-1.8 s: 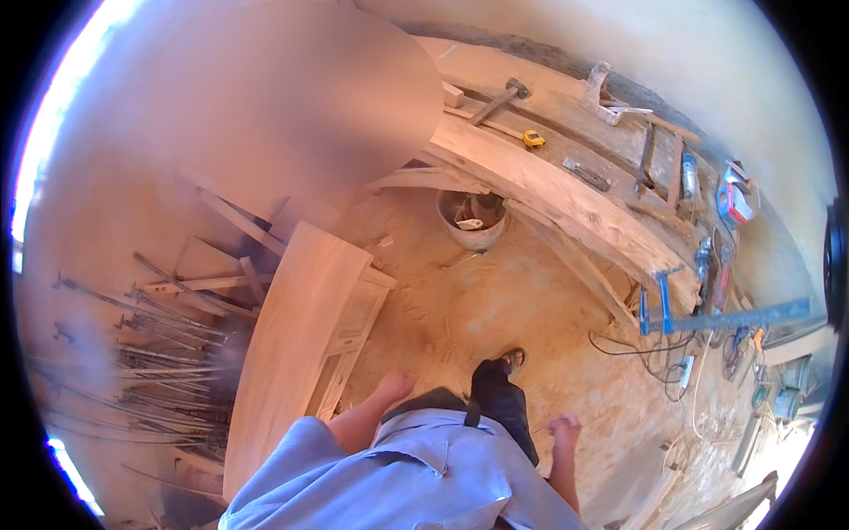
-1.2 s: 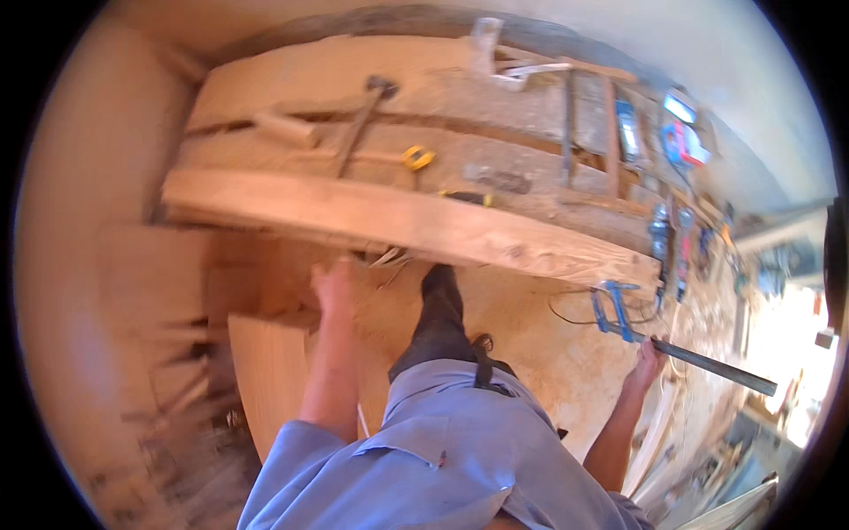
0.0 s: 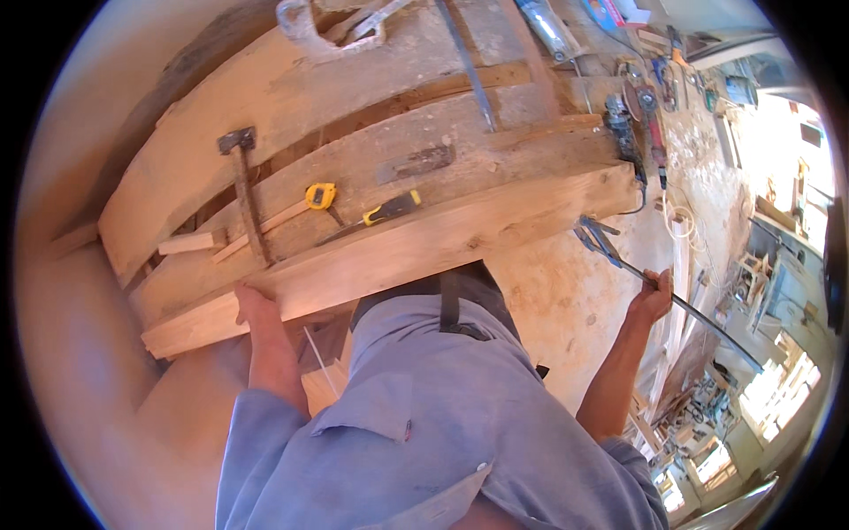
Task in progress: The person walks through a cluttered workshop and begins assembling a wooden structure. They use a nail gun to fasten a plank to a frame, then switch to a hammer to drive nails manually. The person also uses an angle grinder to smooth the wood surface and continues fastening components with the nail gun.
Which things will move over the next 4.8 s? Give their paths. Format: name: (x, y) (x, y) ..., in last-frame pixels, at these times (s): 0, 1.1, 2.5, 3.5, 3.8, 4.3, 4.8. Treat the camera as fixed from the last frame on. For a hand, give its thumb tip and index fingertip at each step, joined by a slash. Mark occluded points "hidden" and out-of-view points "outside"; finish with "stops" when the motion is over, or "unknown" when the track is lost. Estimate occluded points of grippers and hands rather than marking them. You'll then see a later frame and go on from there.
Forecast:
blue-jawed metal bar clamp: (657, 284) (678, 298) (649, 273) (681, 291) (681, 291) (706, 287) (710, 283)
wooden-handled hatchet hammer: (245, 192) (245, 192) (243, 184) (592, 326) (608, 333) (584, 314) (578, 305)
long thick wooden plank: (391, 252) (448, 245) (509, 244) stops
left hand: (245, 280)/(243, 300) (373, 262)/(381, 254) (268, 224)/(241, 210) (533, 342)/(530, 327) (659, 317)/(668, 266) (720, 309)/(699, 312) (716, 303)/(697, 310)
right hand: (665, 272)/(659, 273) (640, 265)/(632, 267) (662, 266)/(660, 260) (554, 318)/(554, 307) (604, 310)/(597, 309) (570, 294)/(570, 303) (570, 282)/(568, 285)

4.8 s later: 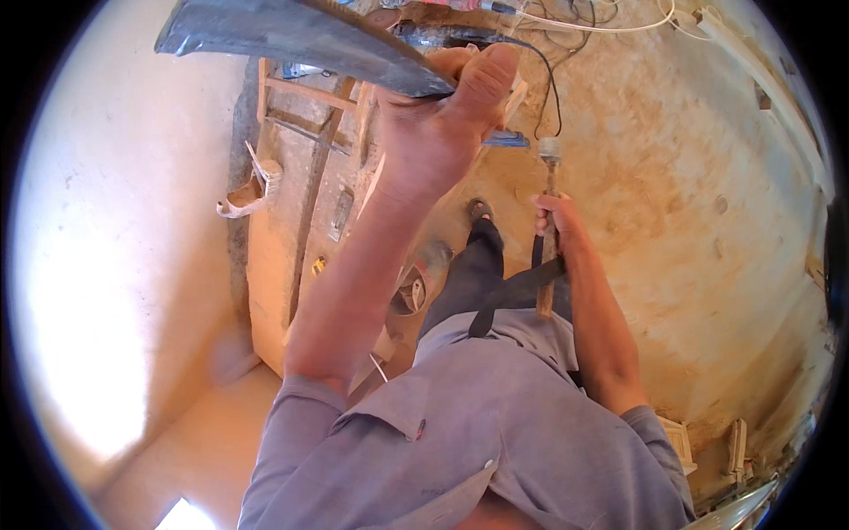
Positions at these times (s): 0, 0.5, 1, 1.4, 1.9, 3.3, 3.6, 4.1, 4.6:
blue-jawed metal bar clamp: (405, 73) (496, 79) (598, 100) (639, 142) (641, 189) (566, 227) (551, 298) (585, 297) (675, 176)
wooden-handled hatchet hammer: (549, 219) (549, 190) (521, 170) (485, 173) (473, 192) (507, 263) (519, 263) (608, 249) (665, 293)
long thick wooden plank: (375, 185) (375, 185) (375, 185) (388, 200) (377, 194) (397, 197) stops
left hand: (496, 50)/(482, 109) (536, 75)/(510, 123) (443, 139)/(428, 101) (425, 206)/(400, 165) (428, 208)/(400, 158) (544, 319)/(538, 315) (525, 343)/(527, 341) (617, 346)/(641, 339) (464, 196)/(436, 166)
right hand: (535, 198)/(541, 202) (534, 180)/(540, 167) (508, 146)/(519, 122) (509, 154)/(527, 129) (501, 182)/(524, 154) (525, 216)/(521, 212) (537, 245)/(527, 237) (609, 236)/(595, 225) (674, 279)/(669, 277)

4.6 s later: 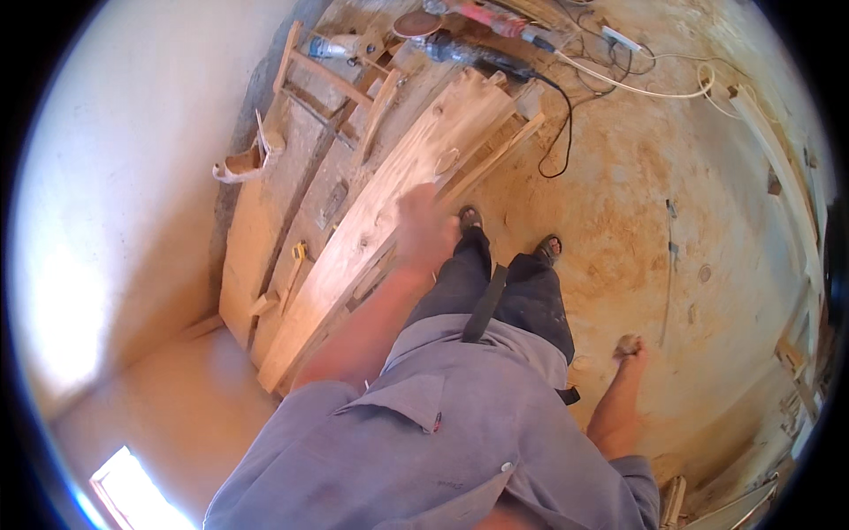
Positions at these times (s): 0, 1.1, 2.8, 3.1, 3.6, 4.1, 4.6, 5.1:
wooden-handled hatchet hammer: (629, 348) (579, 231) (550, 199) (565, 189) (548, 186) (540, 190) (572, 219) (561, 245)
long thick wooden plank: (371, 219) (318, 204) (313, 187) (312, 192) (314, 196) (313, 204) (319, 208) (330, 199)
left hand: (457, 221)/(438, 186) (451, 183)/(418, 150) (440, 172)/(398, 141) (441, 168)/(400, 138) (439, 168)/(397, 139) (414, 161)/(389, 142) (415, 164)/(392, 140) (441, 147)/(395, 130)
right hand: (641, 336)/(637, 333) (515, 228)/(531, 225) (485, 196)/(502, 182) (483, 189)/(500, 169) (489, 190)/(501, 173) (485, 199)/(494, 182) (514, 222)/(528, 212) (515, 239)/(527, 237)

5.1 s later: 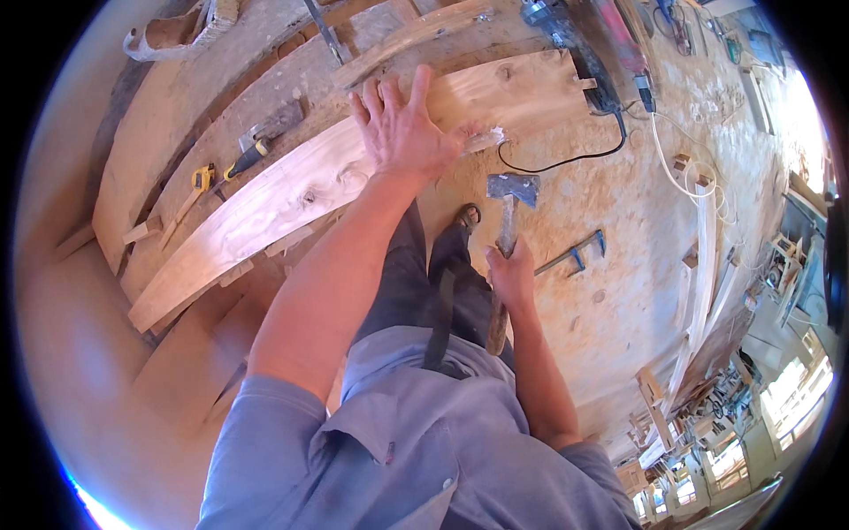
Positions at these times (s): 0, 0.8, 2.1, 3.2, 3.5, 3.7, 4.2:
wooden-handled hatchet hammer: (505, 248) (524, 229) stops
long thick wooden plank: (334, 170) (344, 171) (345, 171) (378, 133) (379, 122) (375, 122) (380, 142)
left hand: (474, 123)/(422, 68) (413, 140)/(401, 98) (414, 138)/(405, 97) (406, 121)/(396, 84) (398, 115)/(391, 78) (398, 113)/(388, 74) (426, 153)/(413, 98)
right hand: (489, 248)/(500, 248) (539, 211)/(560, 186) (467, 190)/(509, 150) (435, 183)/(471, 153) (412, 178)/(466, 151) (401, 192)/(453, 158) (414, 199)/(452, 163)

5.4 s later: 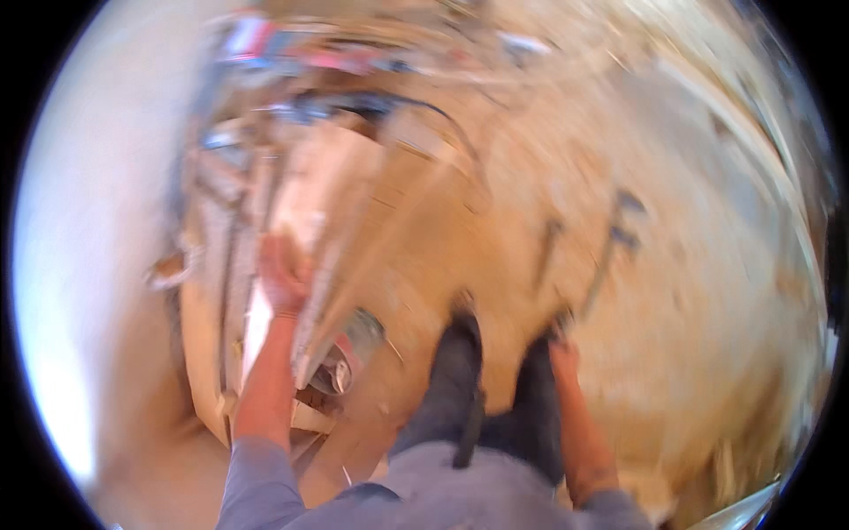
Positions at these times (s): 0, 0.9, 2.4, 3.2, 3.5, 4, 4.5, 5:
long thick wooden plank: (295, 245) (271, 298) (290, 286) (288, 286) (288, 283) (291, 272) (291, 238) (291, 238)
red pneumatic nail gun: (342, 60) (355, 74) (373, 292) (381, 294) (402, 299) (490, 331) (489, 260) (487, 261)
left hand: (305, 262)/(278, 237) (326, 276)/(294, 247) (312, 258)/(281, 240) (312, 257)/(282, 239) (312, 257)/(282, 240) (312, 254)/(283, 233) (246, 273)/(227, 251) (237, 266)/(220, 243)
right hand: (550, 342)/(551, 336) (341, 64)/(317, 45) (373, 301)/(373, 296) (377, 305)/(373, 302) (392, 316)/(404, 300) (485, 333)/(485, 319) (491, 276)/(486, 271) (529, 288)/(537, 283)

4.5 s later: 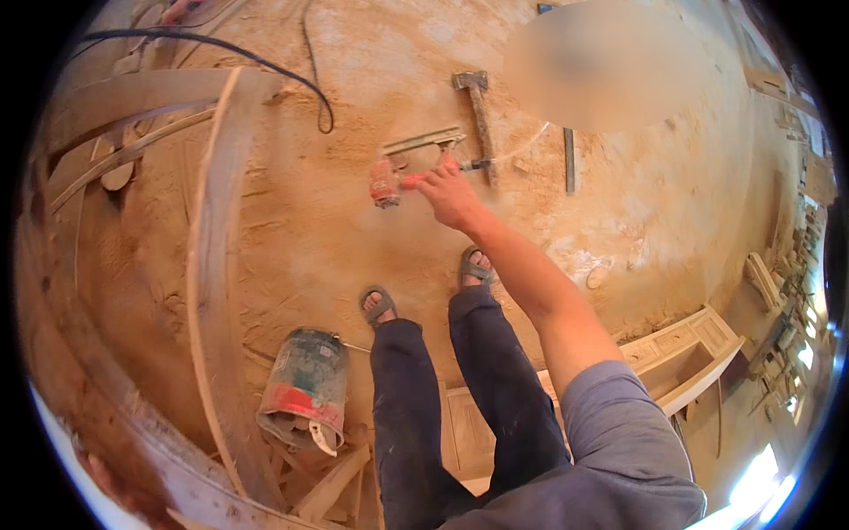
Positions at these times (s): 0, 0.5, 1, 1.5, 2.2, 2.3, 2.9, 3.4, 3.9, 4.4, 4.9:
wooden-handled hatchet hammer: (480, 122) (484, 122) (537, 252) (545, 439) outside outside outside (149, 515) (192, 510) (510, 349) (425, 482)
long thick wooden plank: (86, 411) (86, 411) (102, 444) (124, 446) (127, 447) (125, 446) (125, 448) (123, 443) (126, 445) (116, 423) (112, 419)
left hand: (93, 458)/(77, 426) (85, 451)/(68, 421) (115, 420)/(84, 410) (81, 381)/(69, 363) (85, 375)/(73, 358) (83, 377)/(74, 357) (84, 380)/(76, 361) (79, 372)/(73, 354) (79, 372)/(73, 352) (88, 366)/(78, 348) (87, 367)/(73, 344)
right hand: (431, 192)/(421, 188) (494, 180)/(502, 169) (531, 258)/(536, 262) (562, 381)/(561, 381) (168, 477)/(177, 469) (170, 481)/(180, 474) (176, 491)/(185, 483) (161, 476)/(168, 468) (201, 473)/(213, 463) (504, 353)/(502, 359) (239, 87)/(245, 9)

